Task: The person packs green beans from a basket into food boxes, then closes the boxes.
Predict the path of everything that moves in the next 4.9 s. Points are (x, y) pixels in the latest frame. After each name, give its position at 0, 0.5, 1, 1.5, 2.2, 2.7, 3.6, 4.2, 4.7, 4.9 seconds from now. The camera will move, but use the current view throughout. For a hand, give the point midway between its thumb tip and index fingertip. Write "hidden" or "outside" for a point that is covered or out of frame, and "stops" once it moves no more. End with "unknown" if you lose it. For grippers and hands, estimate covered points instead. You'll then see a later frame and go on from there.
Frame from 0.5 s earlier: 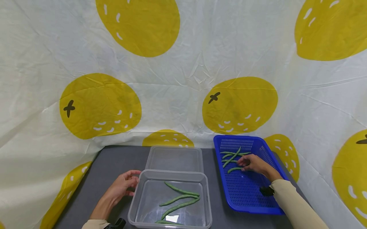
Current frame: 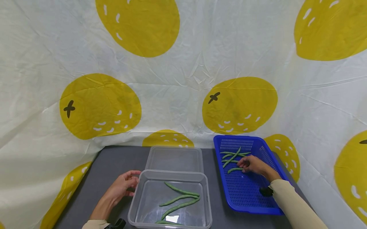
curved green bean: (241, 169) (241, 170) (241, 169) (240, 167) (238, 161) (235, 160) (214, 164) (194, 174) (184, 183) (179, 185)
right hand: (245, 170) (247, 171) (248, 171) (247, 169) (245, 163) (240, 161) (219, 167) (201, 177) (191, 185) (188, 187)

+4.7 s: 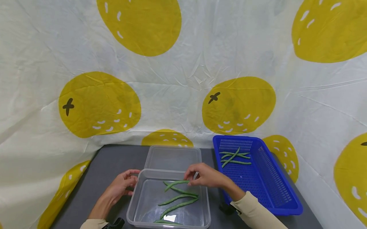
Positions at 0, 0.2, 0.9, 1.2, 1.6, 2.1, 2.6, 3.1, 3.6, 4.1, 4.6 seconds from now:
curved green bean: (182, 182) (178, 184) (173, 206) stops
right hand: (190, 184) (187, 186) (194, 178) (203, 171) (217, 159) (227, 155) (235, 158) (239, 163) (241, 166) (241, 162) (242, 163)

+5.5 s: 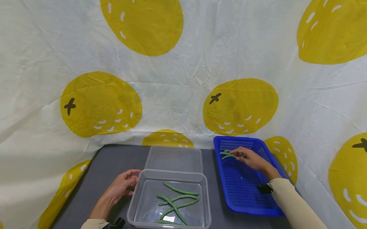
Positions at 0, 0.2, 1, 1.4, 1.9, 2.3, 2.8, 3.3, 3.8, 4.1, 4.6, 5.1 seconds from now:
green bean: (237, 156) (237, 157) (229, 155) (222, 158) (216, 164) (211, 167) (203, 173) (193, 182) (176, 184) stops
right hand: (238, 156) (237, 156) (232, 155) (226, 159) (219, 165) (214, 168) (206, 173) (196, 182) (203, 178) (211, 174) (220, 164) (229, 159)

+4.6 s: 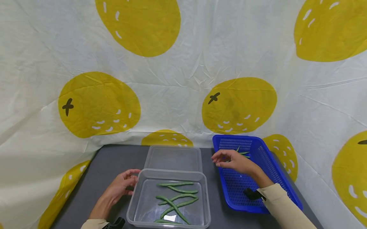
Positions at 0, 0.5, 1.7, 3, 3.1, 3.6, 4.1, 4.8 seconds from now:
green bean: (232, 158) (232, 158) (235, 162) (238, 167) (238, 167) (238, 164) (238, 164) (231, 164)
right hand: (219, 163) (229, 159) (238, 163) (243, 170) (242, 169) (242, 166) (242, 164) (235, 166)

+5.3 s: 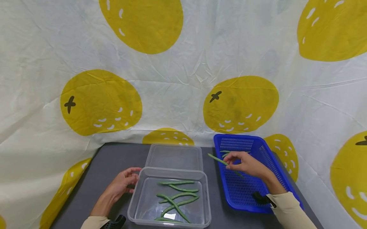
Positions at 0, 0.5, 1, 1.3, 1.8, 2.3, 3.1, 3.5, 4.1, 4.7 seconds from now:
green bean: (227, 164) (217, 167) (208, 173) (203, 175) (188, 182) (174, 214) stops
right hand: (230, 166) (220, 170) (211, 174) (206, 177) (191, 184) (192, 180) (221, 158) (230, 150) (235, 152) (239, 157)

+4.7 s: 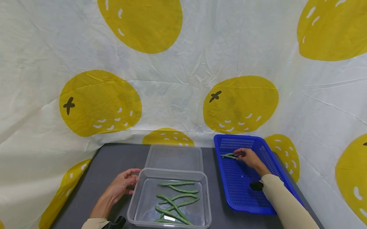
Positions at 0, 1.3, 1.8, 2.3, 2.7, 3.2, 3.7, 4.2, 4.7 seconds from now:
green bean: (236, 158) (237, 160) (236, 158) (233, 158) (227, 162) (220, 167) (211, 170) (202, 177) (192, 181)
right hand: (240, 157) (242, 163) (239, 160) (236, 161) (230, 165) (221, 169) (212, 174) (203, 180) (192, 186)

